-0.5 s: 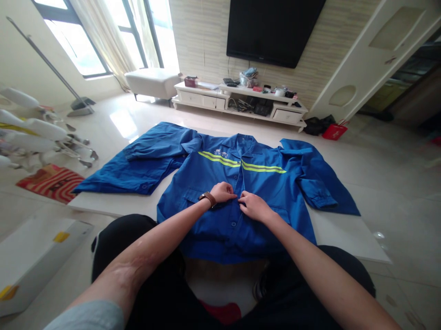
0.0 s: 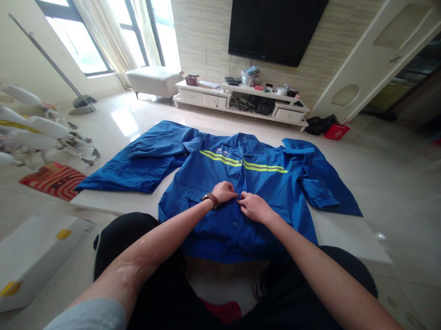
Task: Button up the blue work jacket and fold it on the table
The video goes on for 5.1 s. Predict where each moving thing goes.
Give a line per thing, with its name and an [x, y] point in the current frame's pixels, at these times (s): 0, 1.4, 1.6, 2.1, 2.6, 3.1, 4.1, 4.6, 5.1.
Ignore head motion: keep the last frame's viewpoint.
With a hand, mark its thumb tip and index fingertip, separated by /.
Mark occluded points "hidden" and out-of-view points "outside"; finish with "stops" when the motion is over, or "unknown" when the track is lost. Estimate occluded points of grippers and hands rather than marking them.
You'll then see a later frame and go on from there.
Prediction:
blue work jacket with yellow reflective stripes: [238, 188] [240, 190] [240, 190] [238, 204] [240, 198] [240, 193] stops
left hand: [238, 195]/[233, 195] [188, 230]/[198, 204] [185, 226]/[199, 205] unknown
right hand: [241, 205]/[239, 205] [251, 228]/[249, 213] [256, 231]/[252, 221] [257, 252]/[254, 243] [247, 224]/[237, 215] [246, 198]/[247, 197] [241, 198]/[241, 191] [241, 199]/[240, 191] [242, 199]/[241, 196]

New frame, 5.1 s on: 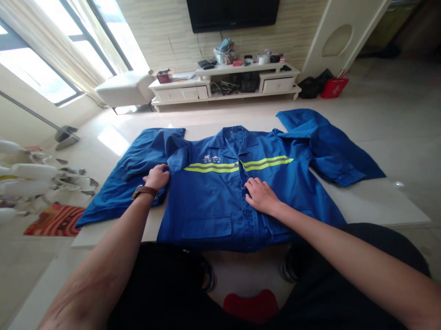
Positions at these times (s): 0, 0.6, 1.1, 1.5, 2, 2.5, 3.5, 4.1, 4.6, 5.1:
left hand: [172, 171]/[172, 168] [238, 186]/[237, 185] [239, 187]/[240, 188] [238, 188]/[239, 188] [239, 188]/[242, 186] [239, 188]/[240, 188] [237, 187]/[239, 185] [237, 188]/[240, 183] [238, 186]/[243, 182] [239, 187]/[243, 189]

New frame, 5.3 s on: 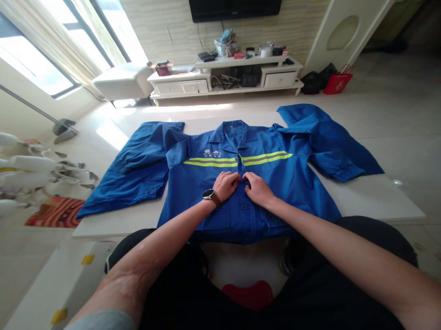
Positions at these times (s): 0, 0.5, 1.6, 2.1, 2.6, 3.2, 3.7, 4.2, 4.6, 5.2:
left hand: [236, 182]/[241, 182] [236, 182]/[240, 182] [238, 182]/[241, 181] [238, 183]/[240, 182] [238, 181]/[240, 180] [237, 181]/[239, 178] [239, 181]/[238, 178] [239, 181]/[239, 178] [233, 156]/[234, 156] [235, 160]/[235, 159]
right hand: [249, 186]/[241, 182] [249, 187]/[239, 181] [250, 187]/[243, 183] [249, 183]/[243, 183] [248, 185]/[245, 185] [247, 186]/[241, 182] [247, 187]/[240, 178] [248, 186]/[241, 177] [241, 159]/[240, 161] [242, 157]/[240, 157]

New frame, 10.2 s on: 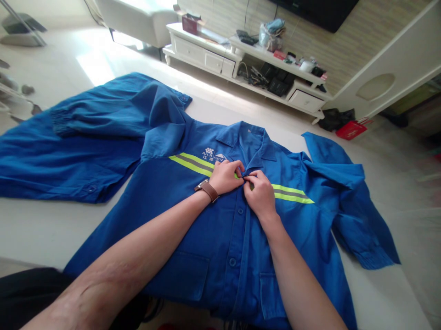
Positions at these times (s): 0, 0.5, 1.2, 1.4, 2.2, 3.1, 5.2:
left hand: [241, 179]/[244, 174] [240, 179]/[243, 173] [241, 177]/[242, 175] [240, 177]/[242, 175] [240, 175]/[242, 173] [239, 172]/[243, 166] outside

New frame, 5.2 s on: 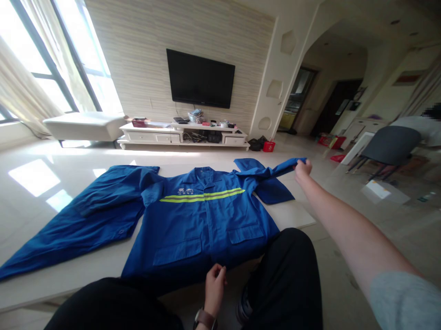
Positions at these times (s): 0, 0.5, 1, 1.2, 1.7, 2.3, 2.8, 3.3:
left hand: [228, 264]/[223, 276] [229, 265]/[225, 276] [230, 266]/[226, 276] [230, 266]/[226, 276] [229, 267]/[226, 277] [184, 221]/[182, 223] [177, 208]/[169, 208] [167, 211]/[161, 207]

